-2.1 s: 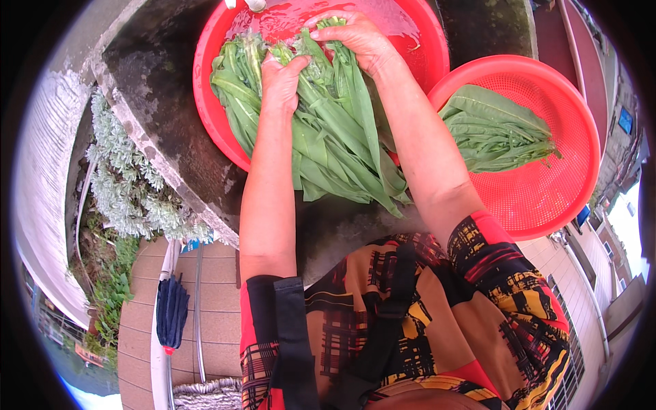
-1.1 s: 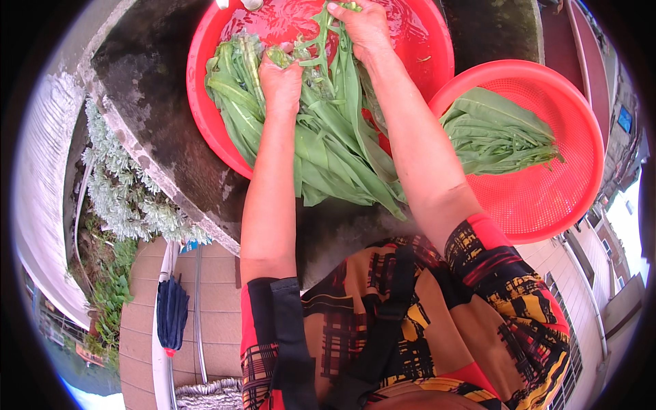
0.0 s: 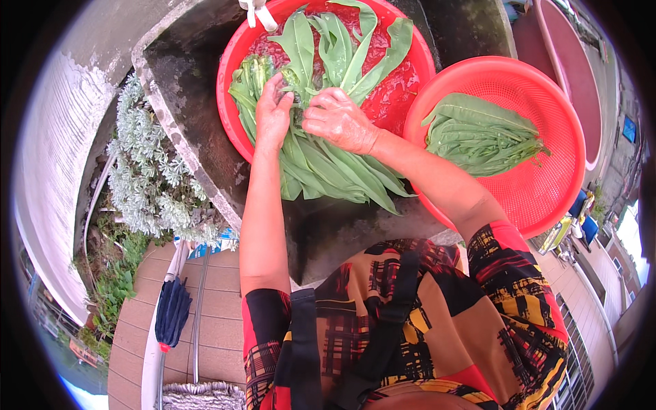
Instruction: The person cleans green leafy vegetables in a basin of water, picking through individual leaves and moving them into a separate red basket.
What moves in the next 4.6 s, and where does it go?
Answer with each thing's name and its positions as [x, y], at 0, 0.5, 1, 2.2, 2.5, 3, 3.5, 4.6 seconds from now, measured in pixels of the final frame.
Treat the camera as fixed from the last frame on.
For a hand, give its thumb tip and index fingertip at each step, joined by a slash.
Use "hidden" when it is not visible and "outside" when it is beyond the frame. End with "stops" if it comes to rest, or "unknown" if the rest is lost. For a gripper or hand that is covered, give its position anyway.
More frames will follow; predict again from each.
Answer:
bunch of long green leaves: [343, 53] [362, 59] [343, 64] [342, 71] [498, 150] [486, 141] stops
left hand: [291, 94]/[282, 75] [297, 94]/[293, 79] [332, 89]/[333, 64] [340, 110]/[300, 73] [429, 161]/[447, 130] [371, 178]/[376, 159] [333, 115]/[329, 103] [309, 70]/[290, 54]
right hand: [321, 130]/[313, 124] [303, 101]/[304, 96] outside [476, 67]/[461, 65] [580, 150]/[578, 137] [533, 142]/[562, 152] [350, 71]/[349, 63] [314, 62]/[310, 58]

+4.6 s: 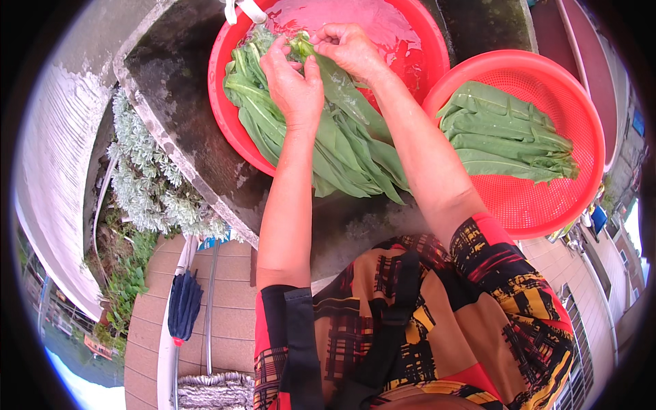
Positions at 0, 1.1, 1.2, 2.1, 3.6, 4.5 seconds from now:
bunch of long green leaves: [346, 97] [361, 100] [360, 100] [357, 98] [360, 102] [359, 102]
left hand: [311, 58]/[289, 42] [287, 49]/[287, 53] [289, 51]/[287, 53] [299, 56]/[299, 55] [313, 60]/[311, 55] [322, 58]/[321, 55]
right hand: [317, 48]/[312, 45] [358, 33]/[359, 37] [352, 32]/[355, 37] [324, 31]/[322, 29] [332, 42]/[333, 40] [327, 45]/[327, 42]

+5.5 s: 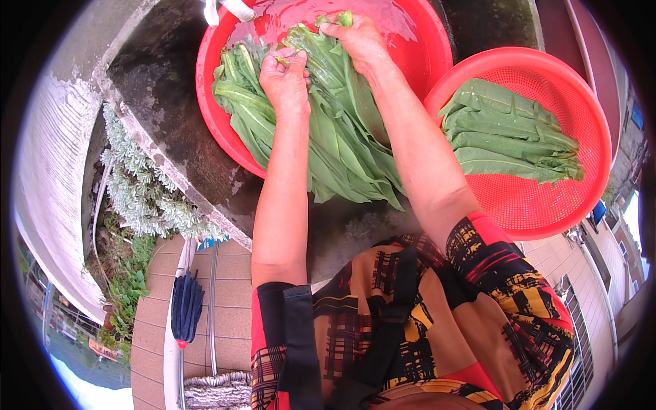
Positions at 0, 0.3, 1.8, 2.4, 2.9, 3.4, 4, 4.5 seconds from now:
left hand: [304, 52]/[292, 52] [307, 53]/[296, 52] [305, 54]/[297, 53] [308, 55]/[296, 52] [309, 55]/[300, 53] [317, 59]/[311, 57] [323, 64]/[316, 64] [322, 59]/[316, 63]
right hand: [319, 27]/[323, 24] [329, 20]/[333, 27] [315, 25]/[313, 27] [320, 24]/[328, 27] [305, 34]/[304, 28] [316, 31]/[325, 33] [309, 42]/[311, 45] [313, 33]/[315, 37]

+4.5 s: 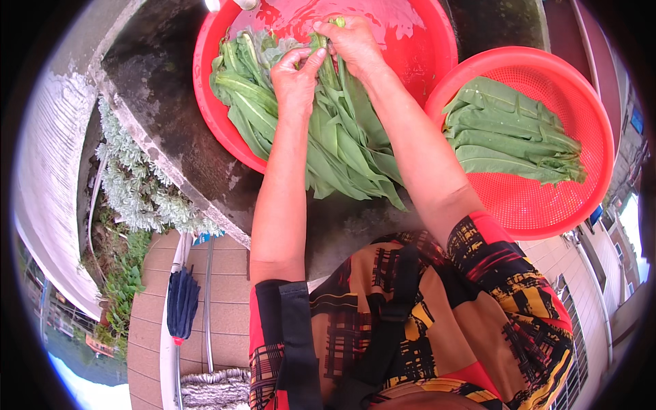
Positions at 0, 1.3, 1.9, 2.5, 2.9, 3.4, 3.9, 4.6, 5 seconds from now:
bunch of long green leaves: [354, 100] [351, 107] [350, 104] [350, 108] [343, 106] [346, 107] [342, 107] [340, 105] [338, 86]
left hand: [323, 52]/[317, 56] [317, 62]/[304, 49] [306, 56]/[299, 47] [320, 53]/[311, 50] [312, 48]/[308, 46] [316, 53]/[316, 53] [304, 39]/[303, 32] [284, 21]/[293, 18] [304, 61]/[305, 54]
right hand: [315, 25]/[317, 29] [309, 52]/[301, 40] [331, 32]/[332, 28] [306, 44]/[315, 39] [322, 39]/[323, 34] [315, 42]/[316, 36] [320, 43]/[317, 40] [321, 47]/[321, 39] [322, 8]/[325, 1]

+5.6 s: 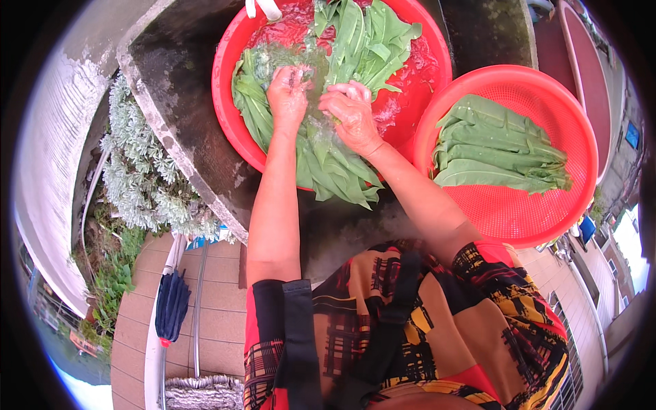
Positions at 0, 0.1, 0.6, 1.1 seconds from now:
bunch of long green leaves: [364, 46] [369, 46] [354, 95] [345, 92]
left hand: [304, 72]/[307, 72] [304, 72]/[303, 70] [308, 59]/[319, 55] [324, 87]/[314, 81]
right hand: [332, 109]/[325, 105] [325, 103]/[321, 100] [376, 54]/[364, 54] [363, 13]/[366, 14]

